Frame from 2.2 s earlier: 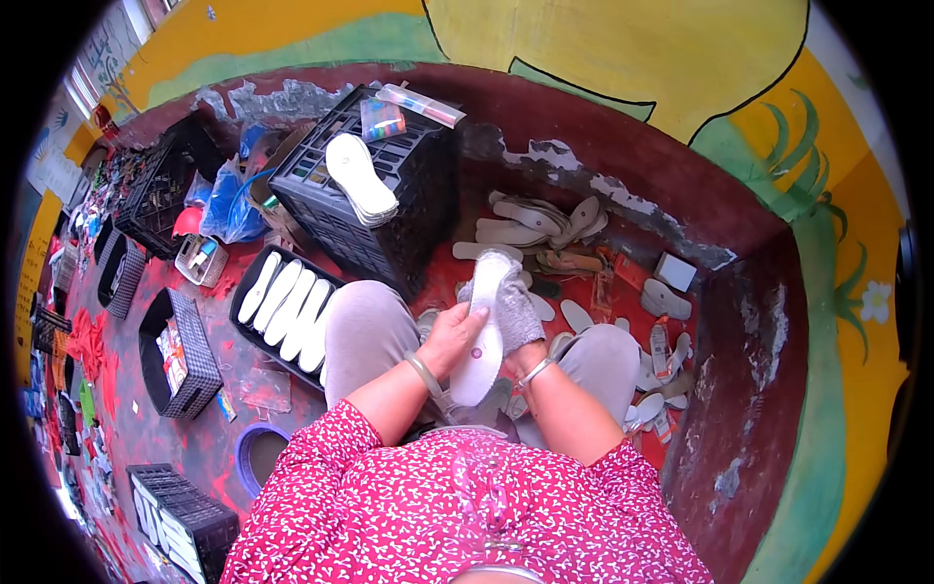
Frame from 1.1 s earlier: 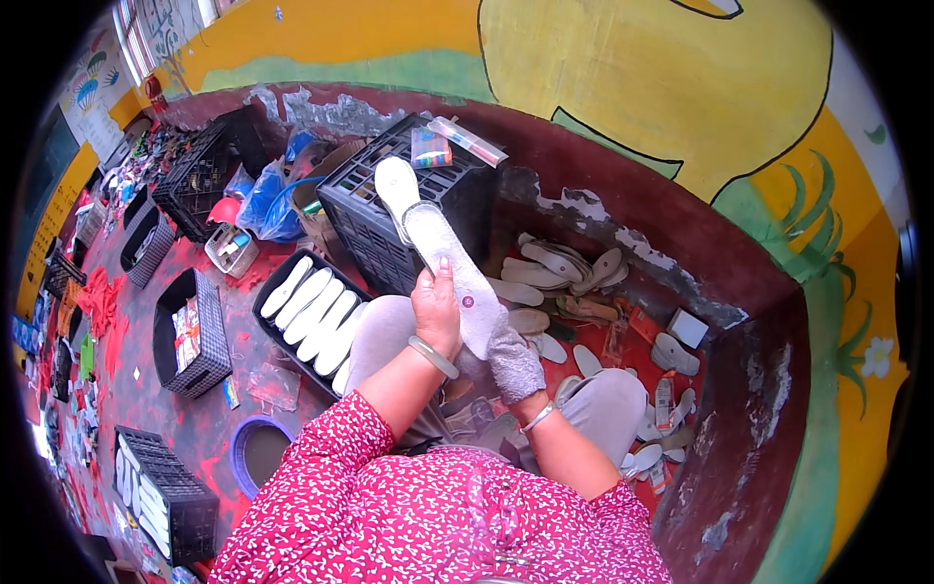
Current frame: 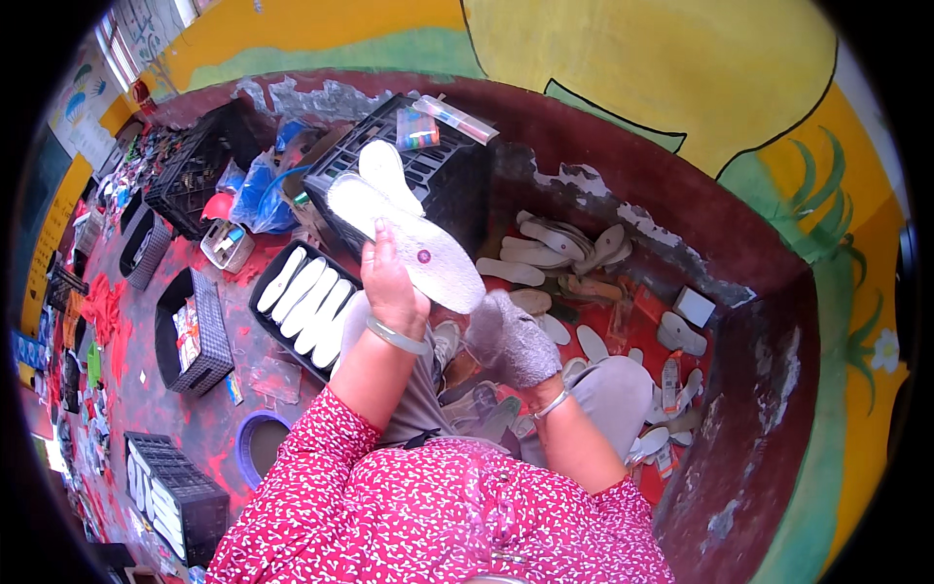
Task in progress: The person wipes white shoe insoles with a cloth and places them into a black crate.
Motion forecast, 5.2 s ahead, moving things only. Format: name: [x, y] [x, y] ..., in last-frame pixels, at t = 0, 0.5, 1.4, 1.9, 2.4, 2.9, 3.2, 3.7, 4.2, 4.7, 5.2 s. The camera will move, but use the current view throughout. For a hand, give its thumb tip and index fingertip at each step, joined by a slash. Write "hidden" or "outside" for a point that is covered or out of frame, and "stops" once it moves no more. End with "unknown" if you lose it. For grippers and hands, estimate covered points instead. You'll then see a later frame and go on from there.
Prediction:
white insole with red mark: [407, 242] [481, 246] [220, 322] [258, 336] [309, 315] [327, 316] [328, 317] [326, 316] [327, 317] [327, 316] [297, 286]
gray wiping cloth: [511, 340] [535, 343] [535, 354] [543, 353] [555, 372] [546, 377] [546, 376] [552, 377] [557, 376] [551, 377] [564, 379]
left hand: [378, 221]/[394, 214] [499, 281]/[501, 265] [228, 328]/[222, 323] [257, 343]/[257, 336] [306, 321]/[308, 316] [331, 329]/[330, 323] [329, 332]/[330, 327] [328, 326]/[322, 321] [321, 342]/[307, 330] [312, 335]/[309, 324] [287, 305]/[285, 301]
right hand: [483, 344]/[479, 310] [525, 315]/[523, 294] [502, 358]/[521, 325] [519, 355]/[528, 327] [552, 335]/[543, 333] [535, 344]/[530, 345] [534, 341]/[528, 344] [543, 340]/[534, 351] [544, 342]/[535, 348] [536, 350]/[533, 354] [546, 353]/[543, 360]

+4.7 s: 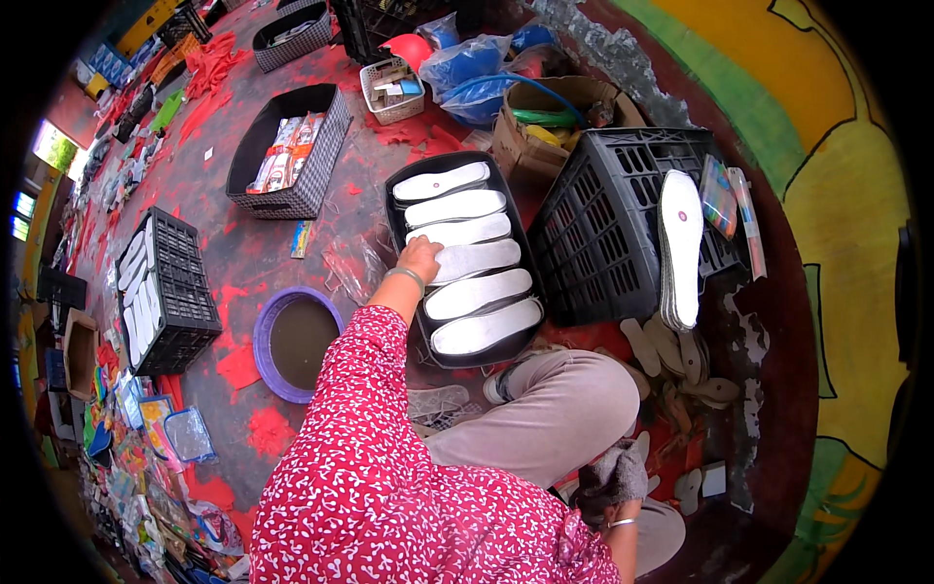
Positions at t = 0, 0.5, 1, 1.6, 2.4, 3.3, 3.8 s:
white insole with red mark: [467, 260] [462, 210] [459, 233] stops
left hand: [435, 263]/[439, 249] [435, 218]/[435, 211] [438, 252]/[448, 244] [437, 244]/[442, 238] [441, 255]/[447, 249] [475, 316]/[472, 294] [475, 319]/[473, 297]

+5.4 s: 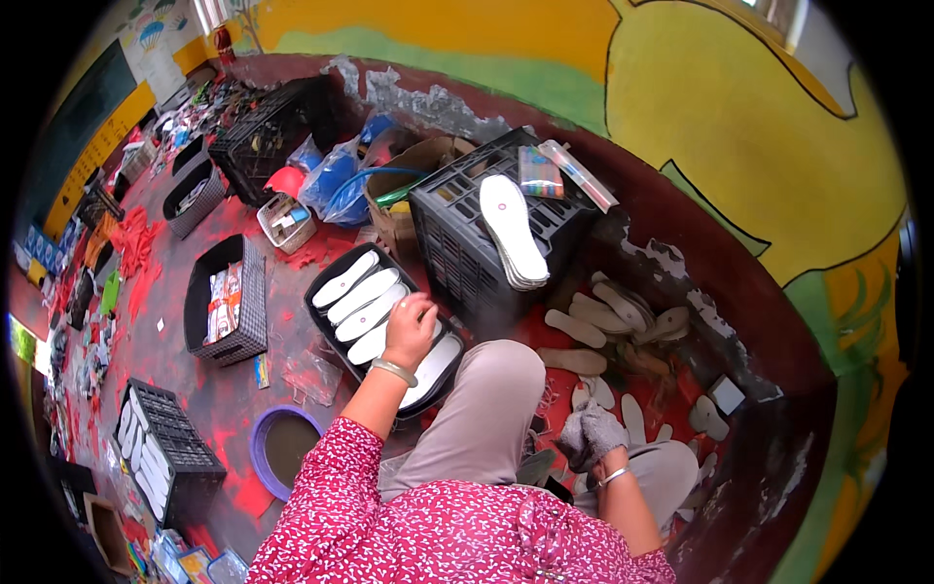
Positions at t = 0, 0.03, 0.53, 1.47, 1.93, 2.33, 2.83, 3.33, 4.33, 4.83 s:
white insole with red mark: [511, 228] [511, 228] [512, 227] [482, 190] [615, 309] [628, 398] [633, 429] [609, 423] [620, 400] [586, 425]
gray wiping cloth: [591, 435] [591, 436] [585, 428] [586, 429] [615, 412] [624, 431] [661, 430] [644, 424] [633, 417] [652, 417]
left hand: [433, 321]/[427, 316] [448, 309]/[441, 301] [540, 284]/[523, 253] [468, 211]/[473, 195] [572, 360]/[600, 355] [589, 446]/[616, 438] [562, 470]/[590, 467] [606, 418]/[605, 397] [603, 428]/[621, 417] [610, 407]/[613, 403]
right hand: [578, 447]/[583, 430] [578, 446]/[582, 430] [582, 433]/[580, 417] [577, 424]/[578, 412] [593, 410]/[595, 397] [632, 410]/[622, 397] [675, 403]/[666, 392] [657, 400]/[654, 391] [635, 395]/[652, 374] [644, 389]/[646, 386]

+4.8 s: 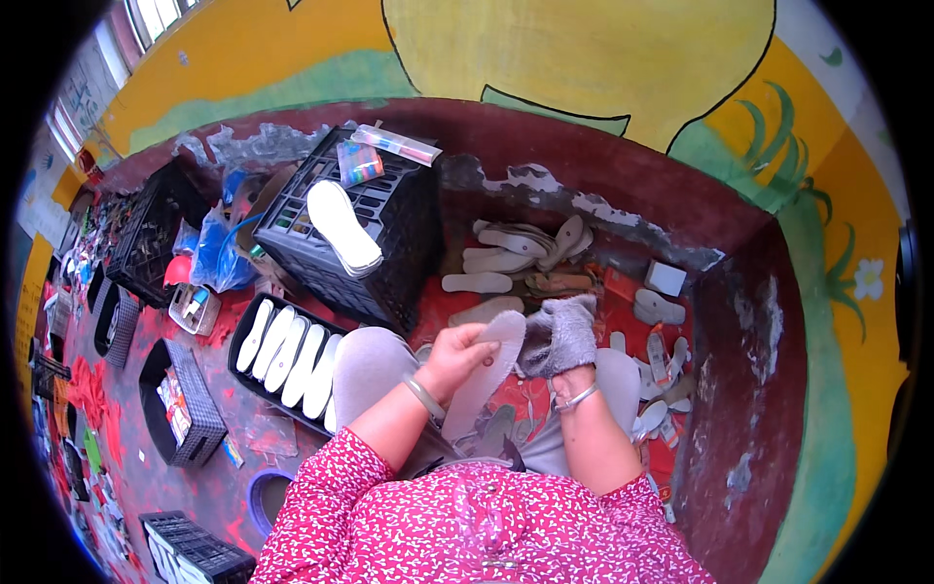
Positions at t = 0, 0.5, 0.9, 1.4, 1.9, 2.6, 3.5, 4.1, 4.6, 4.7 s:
white insole with red mark: [482, 374] [486, 393] [487, 391] [483, 385] [482, 385] [480, 373] [434, 331] [495, 375] [488, 361] [491, 370]
gray wiping cloth: [560, 336] [538, 353] [545, 349] [519, 340] [517, 345] [510, 344] [505, 390] [552, 367] [560, 338] [548, 338]
left hand: [498, 346]/[503, 341] [508, 348]/[511, 358] [511, 347]/[511, 361] [507, 338]/[507, 348] [496, 329]/[503, 335] [483, 315]/[493, 323] [390, 279]/[405, 285] [507, 380]/[495, 363] [504, 351]/[502, 355] [511, 361]/[504, 367]
right hand: [538, 312]/[538, 308] [514, 342]/[515, 331] [521, 336]/[528, 336] [503, 323]/[491, 316] [486, 339]/[486, 326] [486, 337]/[478, 323] [498, 378]/[485, 362] [521, 380]/[515, 348] [545, 326]/[542, 299] [532, 331]/[529, 304]

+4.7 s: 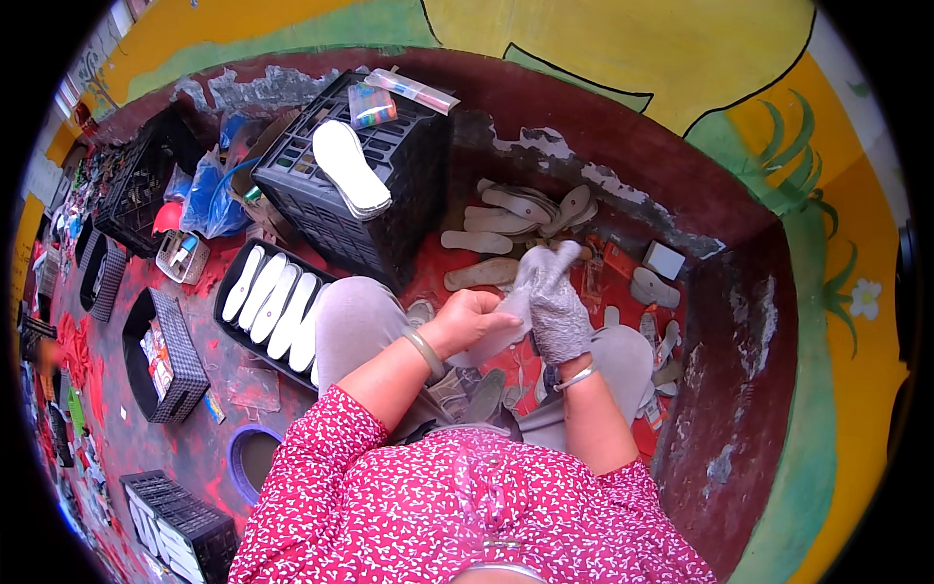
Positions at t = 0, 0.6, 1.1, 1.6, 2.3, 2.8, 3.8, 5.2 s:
white insole with red mark: [493, 328] [491, 328] [487, 322] [469, 304] [436, 274] [440, 281] [515, 317] [490, 358]
gray wiping cloth: [555, 301] [546, 304] [522, 308] [503, 328] [531, 329] [509, 343] [545, 321] [541, 313]
left hand: [516, 321]/[508, 327] [513, 299]/[517, 306] [498, 287]/[509, 287] [467, 257]/[479, 263] [398, 229]/[411, 229] [399, 230]/[409, 234] [521, 325]/[520, 296] [513, 338]/[518, 332]
right hand: [538, 292]/[537, 264] [517, 298]/[520, 289] [504, 283]/[509, 272] [480, 322]/[481, 299] [507, 326]/[505, 316] [482, 349]/[483, 312] [523, 318]/[532, 295] [535, 297]/[524, 290]

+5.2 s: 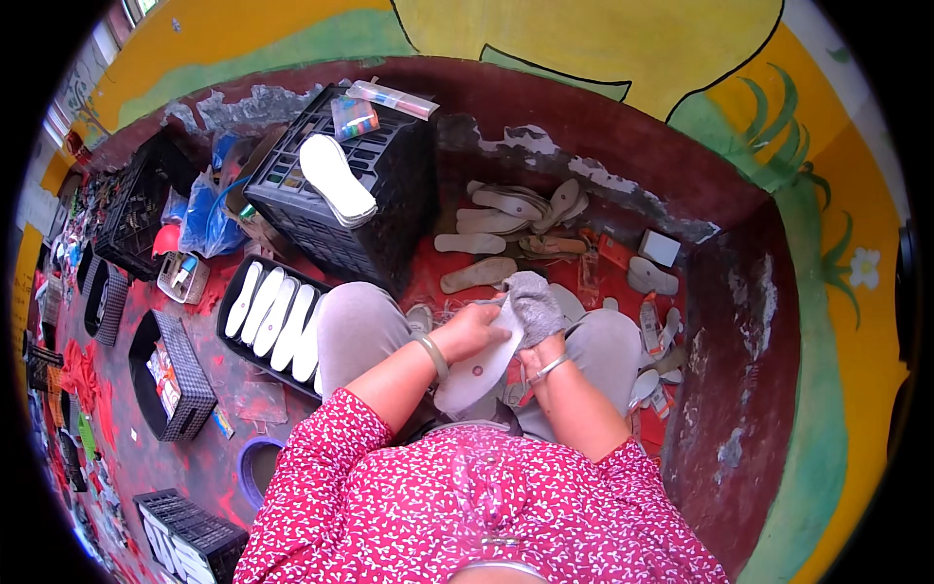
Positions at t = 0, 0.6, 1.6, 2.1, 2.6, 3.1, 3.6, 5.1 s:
white insole with red mark: [486, 355] [486, 350] [472, 282] [481, 293] [447, 282] [469, 298] [474, 295] [433, 266]
gray wiping cloth: [534, 307] [551, 293] [526, 303] [514, 262] [460, 264] [483, 282] [477, 243] [441, 291]
left hand: [508, 334]/[512, 327] [503, 336]/[508, 331] [462, 273]/[473, 250] [464, 263]/[494, 261] [437, 256]/[468, 256] [450, 260]/[489, 264] [466, 279]/[491, 280] [399, 243]/[448, 229]
right hand: [526, 292]/[516, 285] [556, 265]/[545, 266] [544, 312]/[538, 295] [523, 273]/[520, 233] [453, 308]/[443, 275] [468, 330]/[460, 287] [481, 237]/[482, 222] [439, 340]/[421, 294]

